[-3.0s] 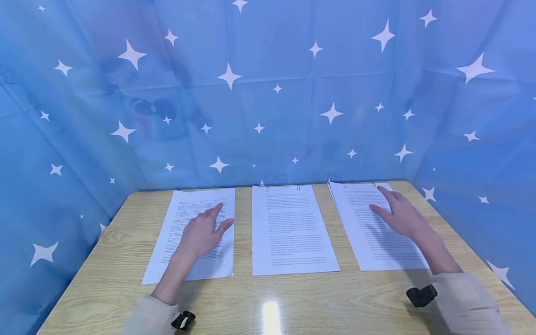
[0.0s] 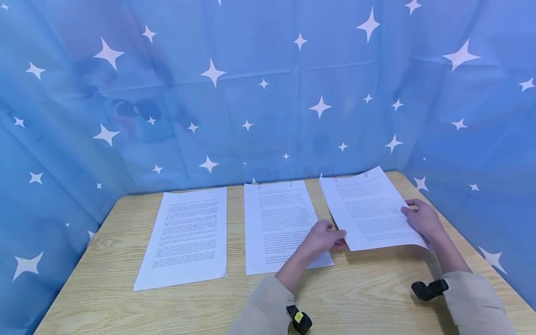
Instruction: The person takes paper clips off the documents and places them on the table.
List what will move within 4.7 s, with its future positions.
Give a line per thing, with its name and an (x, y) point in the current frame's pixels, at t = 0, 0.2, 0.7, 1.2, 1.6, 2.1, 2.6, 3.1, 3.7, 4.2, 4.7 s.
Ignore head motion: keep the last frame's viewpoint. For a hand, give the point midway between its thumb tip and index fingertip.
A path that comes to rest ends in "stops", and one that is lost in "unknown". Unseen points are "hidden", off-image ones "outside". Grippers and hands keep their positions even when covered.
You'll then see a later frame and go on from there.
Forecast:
stack of printed white pages: (373, 209) (371, 206) (361, 202) (349, 197) (332, 198) (303, 204) (283, 208) (270, 213) (265, 216) (267, 224) (268, 231)
green paper clip: (366, 174) (364, 171) (358, 158) (345, 147) (333, 142) (312, 146) (299, 149) (286, 153) (292, 153) (304, 168) (314, 183)
pink paper clip: (335, 181) (334, 179) (325, 169) (313, 161) (298, 154) (276, 153) (260, 152) (245, 156) (244, 155) (255, 163) (266, 171)
left hand: (346, 230) (348, 228) (341, 219) (320, 211) (302, 207) (275, 207) (255, 211) (242, 219) stops
right hand: (413, 205) (412, 203) (403, 196) (387, 193) (371, 192) (341, 199) (322, 203) (310, 210) (312, 208) (322, 185) (327, 184)

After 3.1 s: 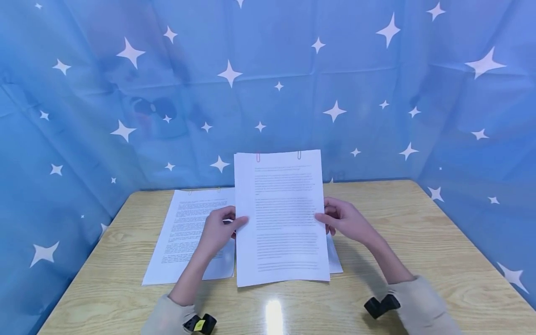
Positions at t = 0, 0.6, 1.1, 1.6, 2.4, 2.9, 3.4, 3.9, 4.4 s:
stack of printed white pages: (281, 215) (276, 219) (277, 226) (278, 233) (278, 239) (277, 234) (276, 230) (275, 227) (275, 226)
green paper clip: (299, 155) (305, 156) (316, 172) (327, 187) (334, 188) (348, 182) (350, 198) (347, 211) (345, 233)
pink paper clip: (258, 157) (257, 157) (267, 164) (278, 173) (279, 180) (269, 171) (266, 167) (264, 166) (262, 164)
right hand: (321, 214) (323, 213) (335, 190) (341, 189) (347, 186) (364, 181) (361, 195) (355, 210) (352, 231)

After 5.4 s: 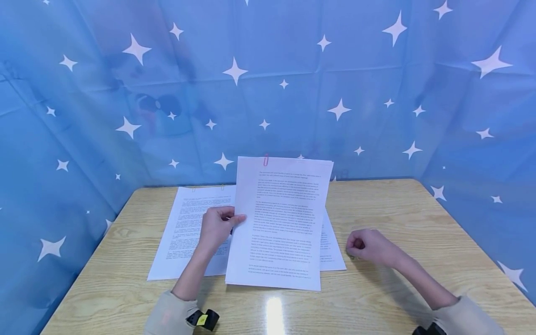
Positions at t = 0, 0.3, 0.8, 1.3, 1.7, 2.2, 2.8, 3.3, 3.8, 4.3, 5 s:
stack of printed white pages: (278, 222) (278, 223) (279, 222) (279, 223) (279, 223) (281, 225) (282, 227) (283, 229) stops
pink paper clip: (265, 161) (266, 161) (267, 161) (267, 162) (269, 163) (273, 165) (277, 168) (280, 171) (284, 178) (284, 179) (294, 170)
right hand: (355, 253) (355, 252) (352, 236) (347, 212) (343, 196) (332, 187) (306, 179) (295, 173) (291, 175) (292, 176) (305, 168)

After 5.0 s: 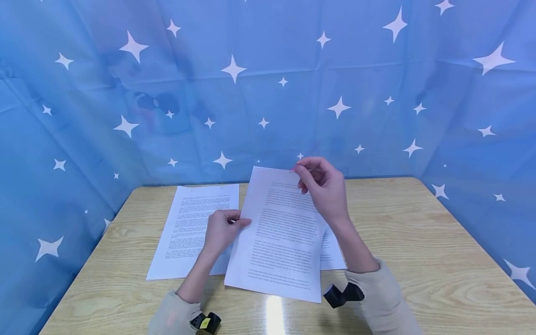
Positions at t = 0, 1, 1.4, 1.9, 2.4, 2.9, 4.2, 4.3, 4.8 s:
pink paper clip: (293, 169) (317, 189) (328, 197) (340, 207) (351, 221) (355, 237) (355, 250) stops
right hand: (304, 167) (326, 186) (336, 193) (349, 205) (358, 220) (362, 237) (361, 248) (361, 246) (354, 229)

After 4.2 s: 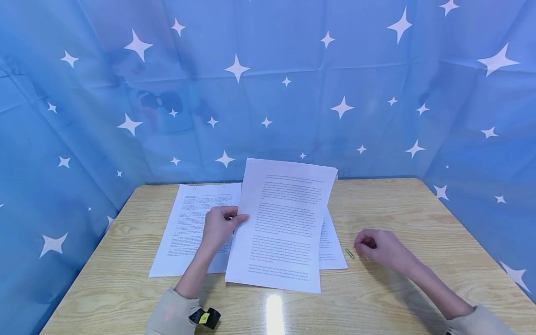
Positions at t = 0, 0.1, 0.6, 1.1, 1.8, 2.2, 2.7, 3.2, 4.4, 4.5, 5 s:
stack of printed white pages: (281, 224) (280, 223) (279, 224) (280, 223) (281, 221) (282, 219) (290, 216) (312, 208) (368, 212) (371, 212) (386, 216)
left hand: (253, 216) (253, 216) (253, 216) (252, 216) (252, 215) (253, 214) (260, 213) (281, 212) (333, 219) (337, 220) (354, 222)
right hand: (363, 248) (362, 246) (356, 229) (346, 211) (330, 205) (332, 213) (340, 211) (359, 198) (411, 194) (414, 194) (428, 197)

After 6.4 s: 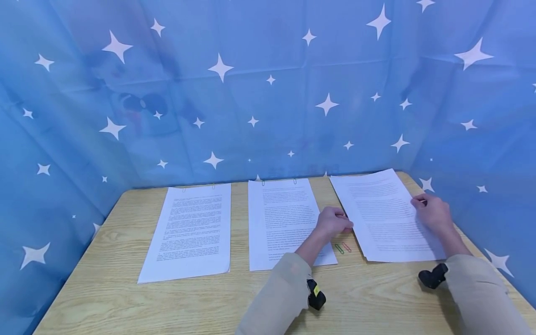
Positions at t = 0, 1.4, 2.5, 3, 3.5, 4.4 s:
left hand: (356, 219) (327, 218) (260, 213) (250, 219) (256, 225) (256, 227)
right hand: (422, 199) (388, 195) (337, 205) (327, 214) (323, 214) (322, 210)

